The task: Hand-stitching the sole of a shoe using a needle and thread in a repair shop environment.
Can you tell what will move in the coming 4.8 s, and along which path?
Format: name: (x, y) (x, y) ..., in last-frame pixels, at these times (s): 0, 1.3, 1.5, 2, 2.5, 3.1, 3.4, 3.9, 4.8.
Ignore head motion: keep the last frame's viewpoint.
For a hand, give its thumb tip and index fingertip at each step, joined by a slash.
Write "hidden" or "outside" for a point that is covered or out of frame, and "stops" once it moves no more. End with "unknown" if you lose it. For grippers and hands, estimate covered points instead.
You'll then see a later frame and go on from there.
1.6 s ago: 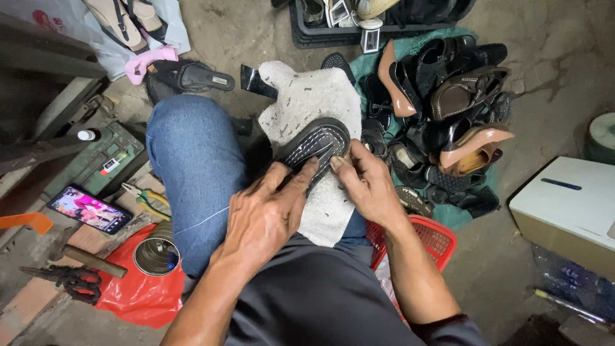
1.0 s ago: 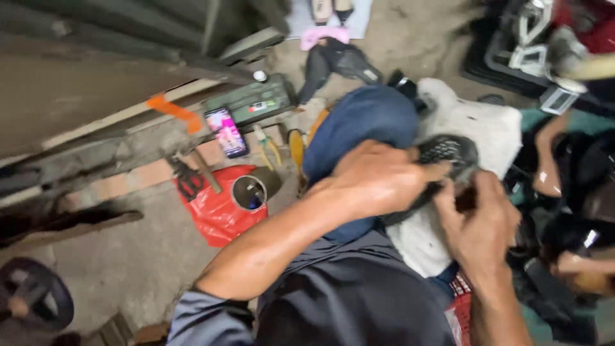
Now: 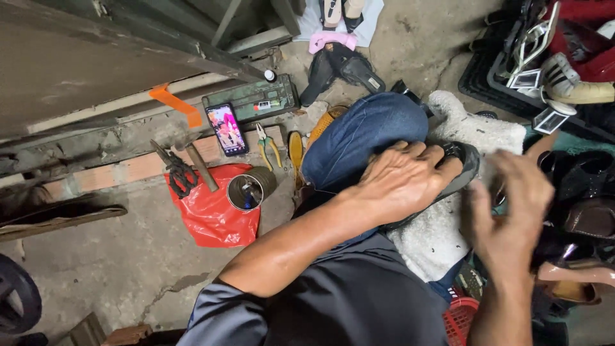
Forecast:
black sandal with white stitching: (444, 185) (422, 187) (422, 184) (422, 184) (427, 183) (437, 189) (439, 194) (449, 185) (436, 189)
white thread: hidden (470, 176) (396, 154) (425, 154) (437, 166) (469, 169) (486, 169) (356, 192) (355, 186)
left hand: (439, 177)/(446, 166) (431, 179)/(412, 167) (383, 162)/(346, 160) (388, 157)/(380, 170) (406, 159)/(421, 143) (441, 164)/(426, 179) (467, 189)/(475, 187) (448, 176)/(449, 170) (225, 224)/(221, 229)
right hand: (478, 185)/(492, 164) (479, 190)/(493, 159) (469, 198)/(478, 168) (522, 251)/(506, 249) (427, 184)/(480, 150) (455, 192)/(478, 170) (458, 196)/(477, 173) (453, 196)/(476, 173) (459, 192)/(472, 202)

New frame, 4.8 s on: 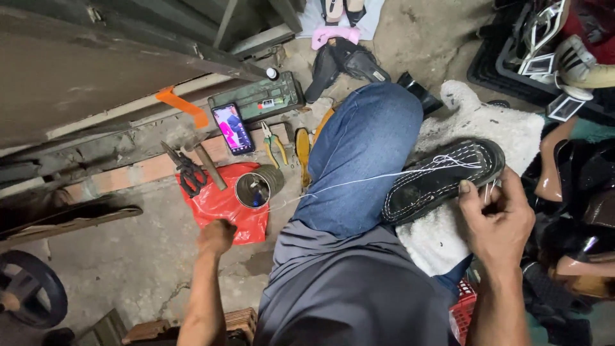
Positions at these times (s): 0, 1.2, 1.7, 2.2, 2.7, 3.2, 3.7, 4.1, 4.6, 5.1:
black sandal with white stitching: (442, 181) (448, 170) (450, 168) (464, 172) (458, 172) (462, 168) (443, 189) (442, 189) (494, 221) (488, 250)
white thread: (360, 181) (362, 172) (365, 168) (368, 169) (357, 170) (344, 170) (343, 165) (341, 166) (345, 176) (349, 183)
left hand: (235, 222)/(231, 227) (435, 179)/(447, 161) (436, 177)/(448, 170) (446, 187)/(471, 185) (448, 201)/(451, 195) (451, 200)/(440, 197) (439, 174)/(436, 162) (417, 207)/(451, 164) (508, 243)/(488, 151) (495, 211)/(482, 203)
right hand: (466, 183)/(481, 193) (502, 182)/(524, 157) (610, 214)/(567, 239) (466, 196)/(494, 185) (470, 195)/(487, 196) (508, 199)/(520, 177) (545, 218)/(546, 195) (571, 219)/(560, 198) (569, 244)/(582, 215) (446, 256)/(516, 252)

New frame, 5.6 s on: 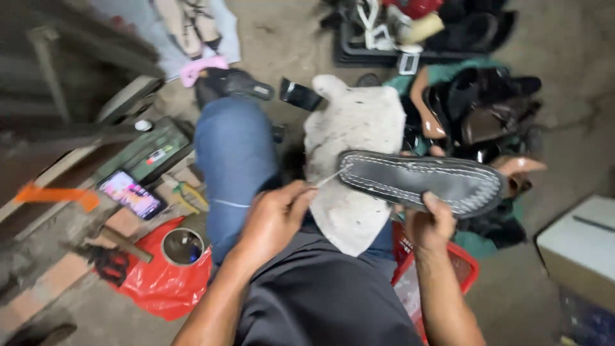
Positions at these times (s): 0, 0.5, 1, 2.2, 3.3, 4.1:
black sandal with white stitching: (421, 183) (423, 180) (408, 197) (377, 213) (299, 196) (312, 195)
wooden-handled stitching awl: (318, 184) (338, 169) (346, 169) hidden (271, 139) hidden
white thread: (231, 203) (231, 203) (231, 203) (231, 203) (266, 196) hidden
left hand: (315, 193)/(320, 186) (322, 199)/(331, 171) (324, 197)/(341, 172) (313, 179)/(337, 167) (265, 157)/(270, 153) (275, 160)/(281, 157)
right hand: (433, 196)/(428, 166) (426, 195)/(433, 156) (410, 215)/(410, 202) (359, 234)/(366, 188) (375, 190)/(374, 181) (342, 153)/(334, 151)

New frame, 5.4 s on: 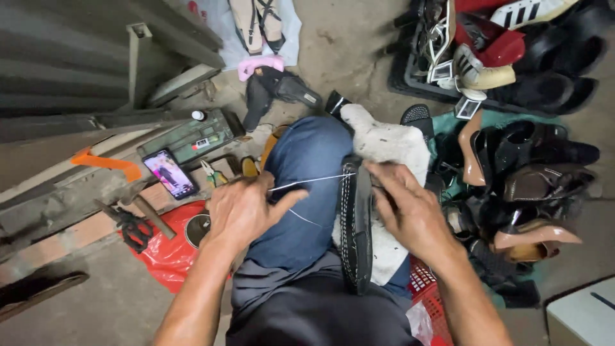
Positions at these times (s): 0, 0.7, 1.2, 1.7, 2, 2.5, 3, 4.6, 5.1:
black sandal with white stitching: (356, 226) (354, 224) (354, 221) (387, 242) (380, 245) (357, 241) (356, 240) (429, 224) (462, 234)
white thread: (312, 180) (340, 173) (347, 183) (388, 193) (365, 203) (269, 196) (330, 194) (302, 200) (302, 200)
left hand: (303, 196)/(268, 195) (325, 188)/(334, 178) (343, 204)/(334, 219) (377, 196)/(374, 193) (327, 231)/(320, 242) (91, 237)/(91, 262) (312, 207)/(313, 190) (370, 224)/(378, 182) (341, 226)/(352, 204)
right hand: (376, 193)/(366, 166) (427, 245)/(422, 259) (357, 212)/(375, 181) (395, 221)/(402, 186) (384, 229)/(403, 196) (353, 220)/(377, 186) (465, 238)/(457, 253) (420, 254)/(443, 234) (451, 244)/(456, 236)

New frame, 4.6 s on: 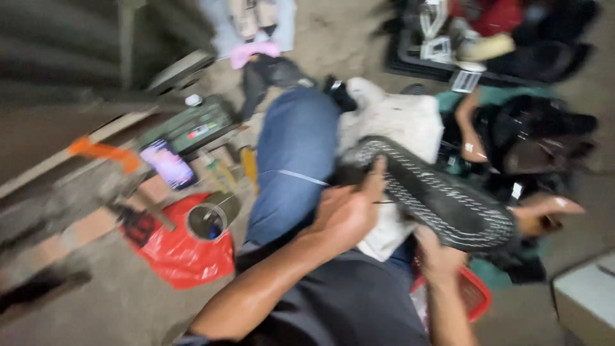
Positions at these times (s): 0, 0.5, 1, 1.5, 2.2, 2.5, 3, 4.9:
black sandal with white stitching: (432, 197) (466, 199) (465, 200) (463, 199) (433, 221) (430, 221) (413, 212) hidden
wooden-handled stitching awl: hidden (359, 174) (392, 180) (393, 176) (386, 170) (364, 176) (333, 184) hidden
left hand: (373, 200)/(379, 157) (344, 198)/(354, 175) (364, 203)/(388, 183) (366, 202)/(389, 179) (365, 181)/(383, 175) (367, 179)/(383, 173) (309, 174)/(318, 165) (165, 159)/(158, 148)
right hand: (425, 231)/(447, 210) (456, 213)/(460, 206) (452, 218)/(455, 207) (451, 218)/(461, 204) (394, 239)/(406, 216) (397, 242)/(400, 221) (394, 231)/(411, 189) unknown

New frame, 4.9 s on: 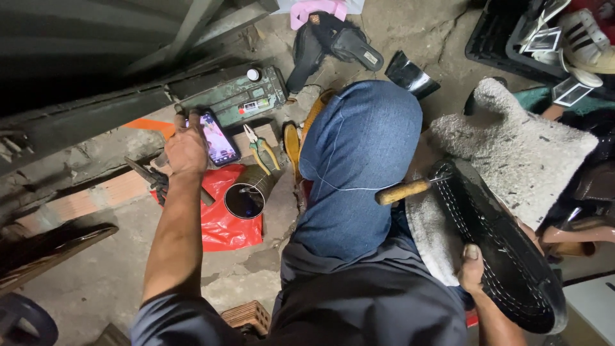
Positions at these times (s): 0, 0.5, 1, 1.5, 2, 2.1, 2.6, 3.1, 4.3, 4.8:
black sandal with white stitching: hidden hidden (496, 238) (494, 238) (493, 239) (495, 240) (491, 242) (502, 247) (452, 267) (446, 258)
wooden-handled stitching awl: hidden hidden (409, 184) (407, 184) (406, 183) (405, 184) (399, 185) (473, 249) (446, 214) hidden
white thread: (346, 188) (346, 188) (346, 188) (346, 188) (346, 188) (346, 188) (346, 188) (346, 188) (456, 201) (459, 191)
left hand: (203, 131)/(196, 117) (220, 156)/(206, 154) (240, 153)/(200, 148) (245, 144)/(208, 142) (246, 152)/(208, 145) (242, 157)/(210, 149) (317, 183)/(307, 186) (462, 265)/(459, 242) (442, 214)/(433, 217) (432, 207)/(427, 207)

